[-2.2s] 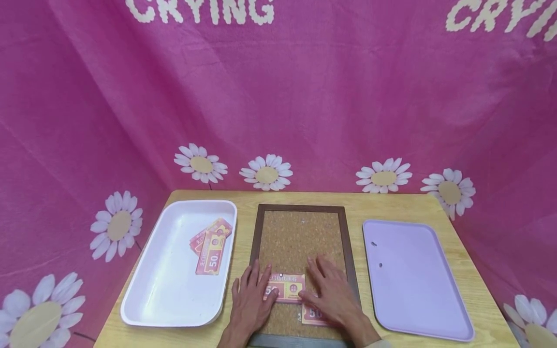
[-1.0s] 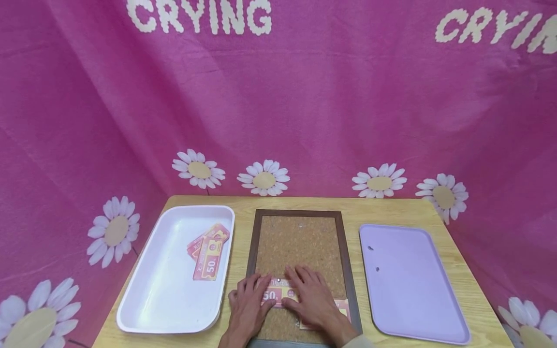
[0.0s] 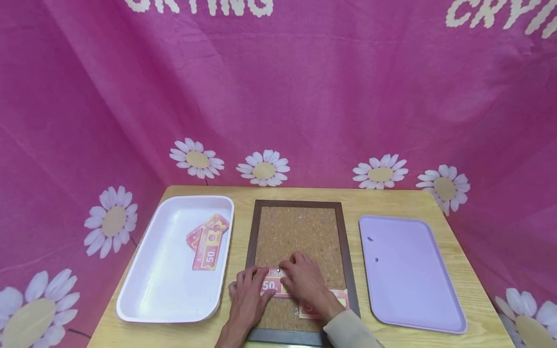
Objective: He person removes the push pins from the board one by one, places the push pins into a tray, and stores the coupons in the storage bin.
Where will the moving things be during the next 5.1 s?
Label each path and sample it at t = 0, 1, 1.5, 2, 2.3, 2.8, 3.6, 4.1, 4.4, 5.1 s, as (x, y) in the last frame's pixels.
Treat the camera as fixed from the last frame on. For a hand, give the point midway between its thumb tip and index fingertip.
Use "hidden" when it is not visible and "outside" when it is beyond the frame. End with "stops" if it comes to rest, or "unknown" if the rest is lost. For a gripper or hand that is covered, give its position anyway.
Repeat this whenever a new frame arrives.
left hand: (276, 274) (276, 274) (276, 273) (275, 273) (275, 274) (275, 273) (275, 273) (275, 274) (273, 276) (264, 269)

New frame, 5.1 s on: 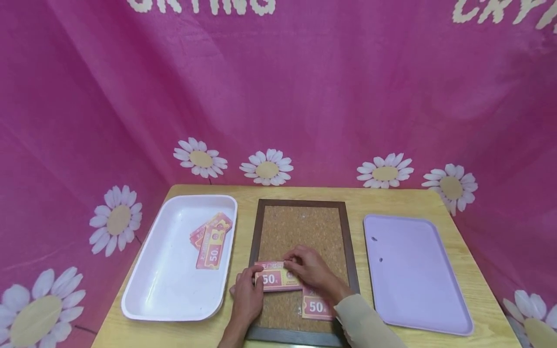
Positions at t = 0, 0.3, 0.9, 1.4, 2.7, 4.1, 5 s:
pink and yellow coupon: (278, 276) (280, 276) (277, 272) (269, 268) (237, 258) (208, 255) (206, 255)
small metal push pin: (284, 261) (294, 256) (306, 257) (312, 259) (343, 258) (376, 263) (387, 268)
left hand: (267, 268) (268, 267) (264, 264) (254, 260) (223, 256) (199, 258) (200, 260)
right hand: (287, 258) (297, 254) (307, 253) (314, 255) (345, 255) (376, 258) (387, 262)

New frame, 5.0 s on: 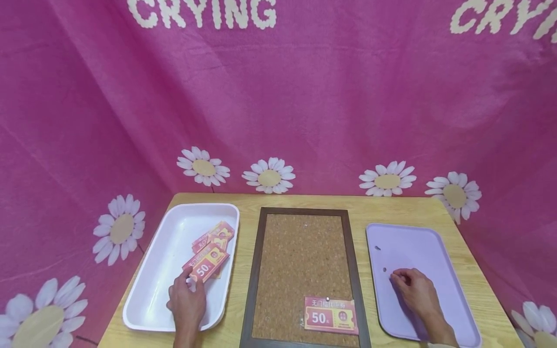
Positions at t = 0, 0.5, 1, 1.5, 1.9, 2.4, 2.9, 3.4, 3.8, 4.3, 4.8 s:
pink and yellow coupon: (207, 263) (208, 264) (213, 278) stops
left hand: (202, 268) (203, 270) (204, 269) (205, 259) (208, 259) (229, 260) (246, 263) (267, 271) (287, 281) (302, 289) (309, 294)
right hand: (391, 271) (390, 272) (391, 271) (390, 267) (388, 262) (370, 268) (356, 275) (345, 282) (342, 286) (338, 288) (333, 294)

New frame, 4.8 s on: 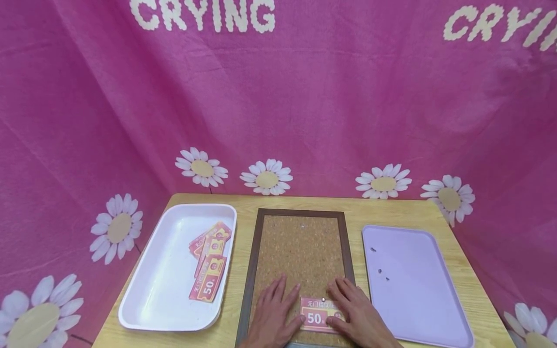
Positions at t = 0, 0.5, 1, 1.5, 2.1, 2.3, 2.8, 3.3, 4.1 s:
left hand: (305, 294) (311, 297) (316, 303) stops

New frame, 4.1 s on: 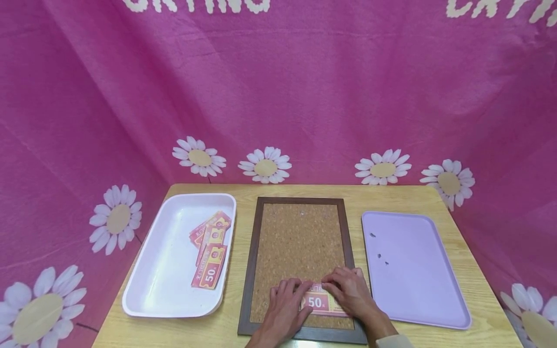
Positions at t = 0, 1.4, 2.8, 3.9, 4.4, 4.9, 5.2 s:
pink and yellow coupon: (325, 301) (325, 301) (312, 287) (287, 267) (271, 262) (252, 256) (241, 255)
small metal push pin: (323, 284) (323, 283) (338, 270) (355, 269) (360, 270) (367, 271) (369, 272)
left hand: (316, 289) (315, 290) (293, 278) (270, 264) (254, 260) (237, 257) (228, 257)
right hand: (323, 279) (325, 277) (339, 267) (355, 266) (361, 266) (367, 267) (369, 268)

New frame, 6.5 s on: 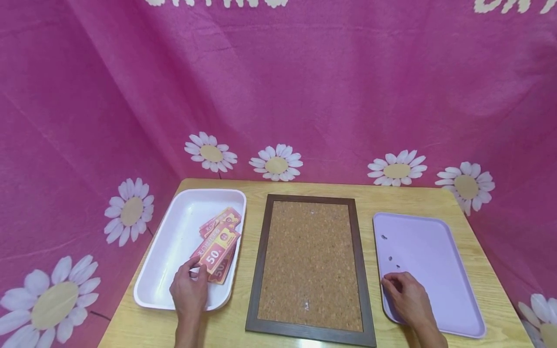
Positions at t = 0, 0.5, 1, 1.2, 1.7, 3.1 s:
pink and yellow coupon: (217, 249) (214, 250) (215, 257) (216, 259) (217, 260) (203, 264)
left hand: (208, 258) (206, 258) (210, 261) (212, 262) (214, 264) (254, 212)
right hand: (383, 274) (383, 274) (383, 276) (383, 275) (384, 275) (375, 234)

